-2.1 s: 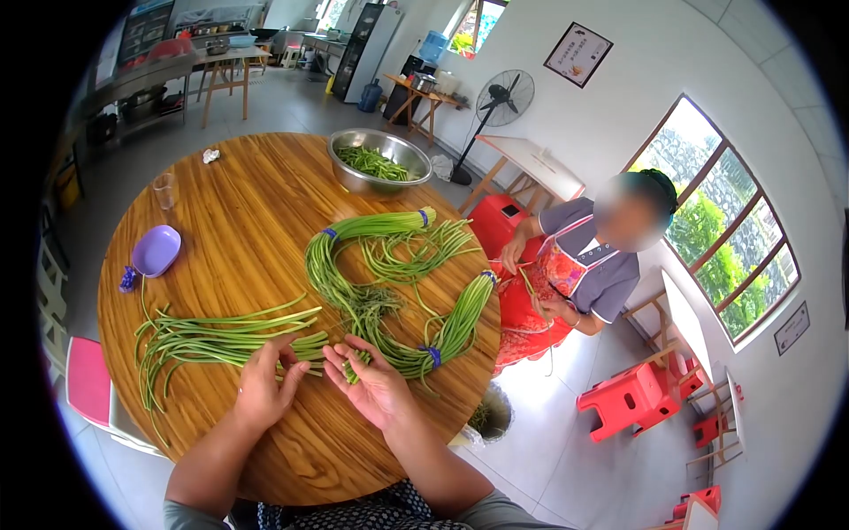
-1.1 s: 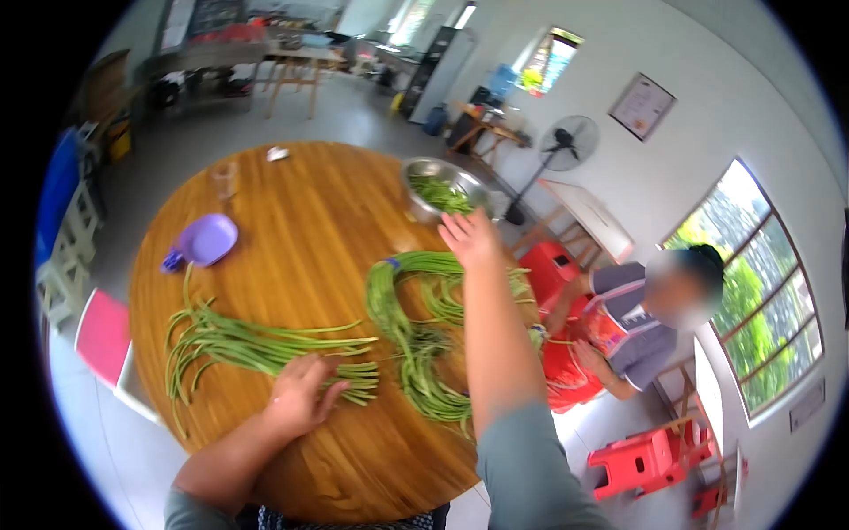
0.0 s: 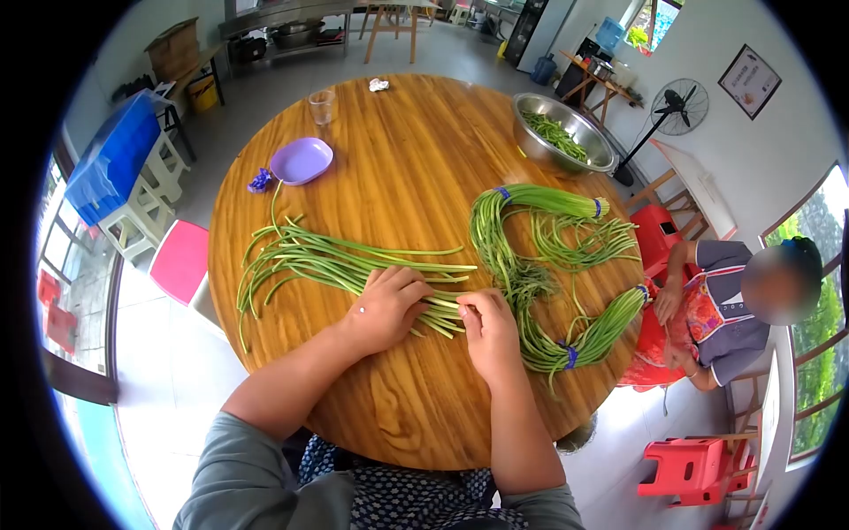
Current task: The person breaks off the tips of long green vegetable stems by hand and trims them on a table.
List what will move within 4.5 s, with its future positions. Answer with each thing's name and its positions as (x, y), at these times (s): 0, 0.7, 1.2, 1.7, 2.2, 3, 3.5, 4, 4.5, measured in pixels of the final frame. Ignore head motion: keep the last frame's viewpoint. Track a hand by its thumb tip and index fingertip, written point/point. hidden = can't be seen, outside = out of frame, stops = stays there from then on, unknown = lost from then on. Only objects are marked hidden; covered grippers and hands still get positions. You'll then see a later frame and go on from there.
long green stem: (361, 274) (354, 279) (356, 286) (364, 285) (348, 269) (382, 285) (390, 285) (371, 283) (366, 280)
left hand: (420, 305)/(427, 294) (427, 299)/(426, 292) (433, 316)/(438, 309) (433, 315)/(436, 307) (416, 282)/(416, 272) (429, 309)/(442, 298) (455, 312)/(467, 298) (438, 308)/(443, 293) (435, 301)/(437, 290)
right hand: (464, 311)/(466, 302) (443, 311)/(451, 312) (468, 302)/(462, 298) (491, 298)/(488, 297) (454, 314)/(450, 306) (649, 425)/(659, 421) (553, 336)/(553, 318) (464, 293)/(458, 289) (449, 298)/(448, 290)

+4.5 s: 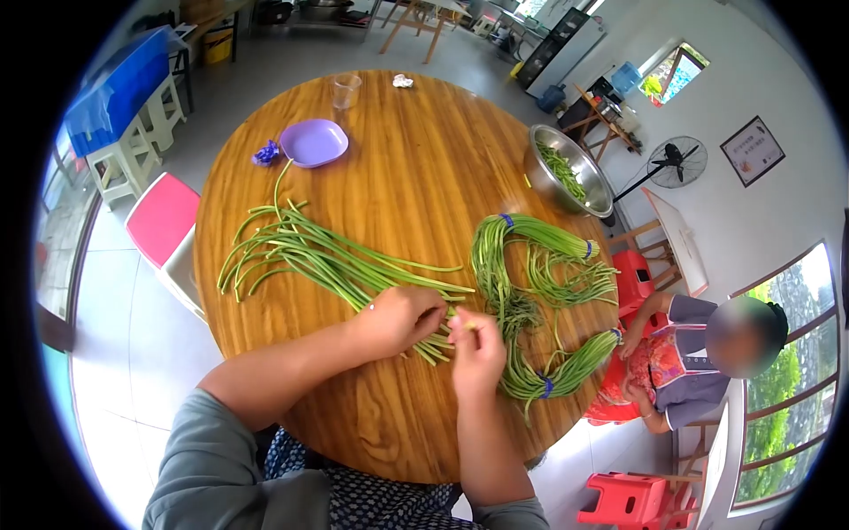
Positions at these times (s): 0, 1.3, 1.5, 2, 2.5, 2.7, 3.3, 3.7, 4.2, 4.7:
long green stem: (371, 288) (370, 282) (376, 290) (370, 285) (349, 257) (386, 275) (382, 286) (380, 289) (372, 298) (382, 304)
thin strip of stem peel: hidden (454, 336) (454, 334) (450, 327) (535, 395) (624, 415) hidden hidden hidden hidden
left hand: (438, 321)/(441, 310) (438, 308)/(447, 299) (441, 319)/(454, 308) (441, 311)/(454, 292) (412, 254)/(419, 239) (428, 291)/(438, 281) (432, 310)/(443, 301) (437, 306)/(442, 292) (438, 325)/(437, 318) (436, 334)/(443, 329)
right hand: (453, 320)/(453, 312) (475, 328)/(466, 323) (475, 326)/(464, 325) (451, 336)/(451, 334) (551, 401)/(551, 394) (624, 419)/(625, 420) (635, 419)/(632, 414) (507, 321)/(502, 306) (474, 310)/(466, 309) (475, 314)/(470, 319)

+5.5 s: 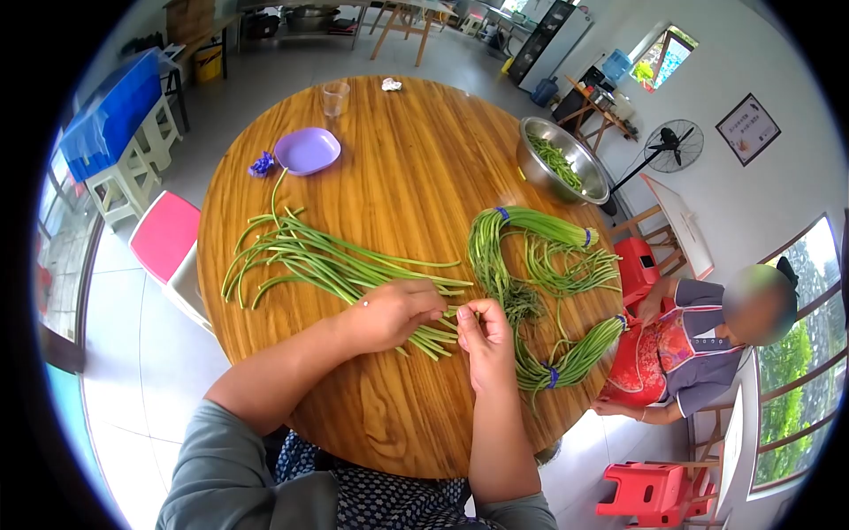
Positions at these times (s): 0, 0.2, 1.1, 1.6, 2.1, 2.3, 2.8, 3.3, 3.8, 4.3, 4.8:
long green stem: (377, 298) (377, 306) (383, 296) (384, 281) (399, 299) (403, 298) (395, 308) (375, 292) (410, 307) (392, 292) (420, 310)
thin strip of stem peel: hidden hidden (474, 318) (643, 376) hidden hidden hidden hidden hidden hidden hidden
left hand: (434, 314)/(437, 309) (437, 333)/(439, 327) (444, 320)/(445, 309) (432, 293)/(443, 283) (438, 309)/(443, 298) (434, 311)/(445, 299) (442, 317)/(444, 308) (431, 296)/(440, 280) (440, 320)/(440, 309) (429, 300)/(435, 281) (437, 322)/(437, 312)
right hand: (461, 312)/(461, 312) (455, 315)/(457, 318) (465, 309)/(468, 312) (633, 355)/(632, 363) (637, 424)/(638, 425) (644, 415)/(640, 409) (462, 304)/(460, 300) (489, 300)/(476, 299) (476, 300)/(467, 302) stops

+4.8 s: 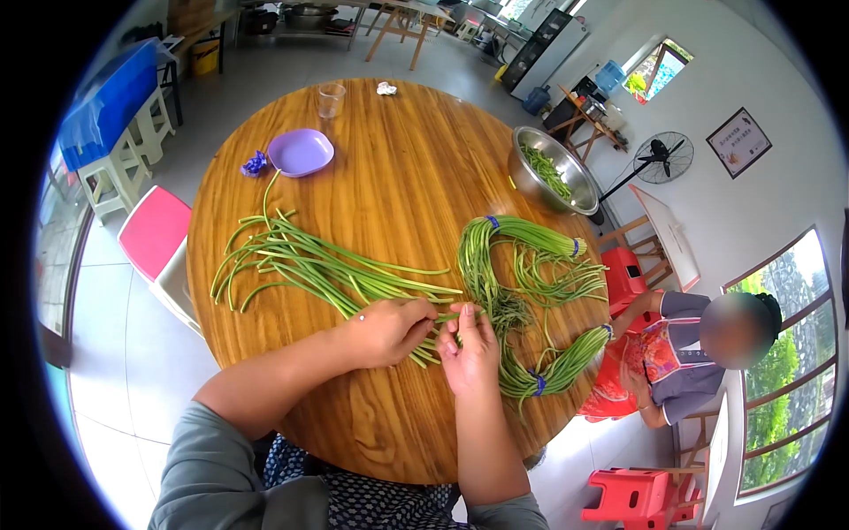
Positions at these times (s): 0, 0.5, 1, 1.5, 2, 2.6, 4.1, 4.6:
long green stem: (411, 317) (395, 295) (428, 318) (413, 296) (437, 318) (426, 319) (437, 319) hidden
handful of short green stem pieces: (458, 337) (461, 332) (458, 337) (452, 332) (459, 336) (448, 341) (460, 333) (559, 360)
left hand: (428, 329)/(428, 319) (422, 298)/(424, 287) (428, 325)/(430, 316) (422, 304)/(424, 291) (429, 329)/(431, 318) (428, 321)/(428, 312) (427, 316)/(433, 312) (381, 240)/(388, 239)
right hand: (468, 305)/(459, 311) (479, 309)/(470, 312) (471, 308)/(461, 313) (456, 313)/(450, 315) (471, 309)/(463, 310) (430, 319)/(441, 324) (446, 329)/(443, 330) (547, 347)/(543, 344)

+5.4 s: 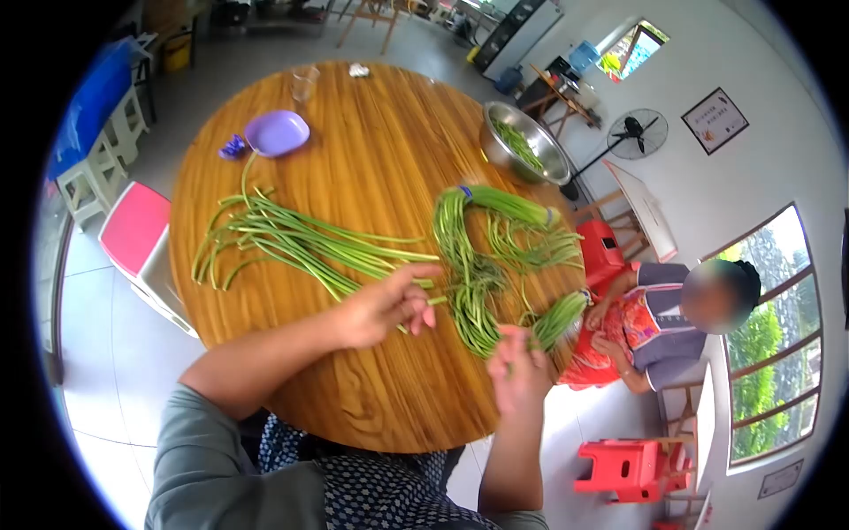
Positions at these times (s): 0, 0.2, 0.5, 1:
handful of short green stem pieces: (528, 344) (459, 313) (467, 320) (555, 152)
left hand: (419, 305)/(437, 271) (418, 304)/(434, 268) (409, 278)/(410, 237) (396, 260)/(397, 227)
right hand: (526, 332)/(508, 330) (450, 297)/(439, 297) (488, 293)/(475, 295) (573, 151)/(551, 157)

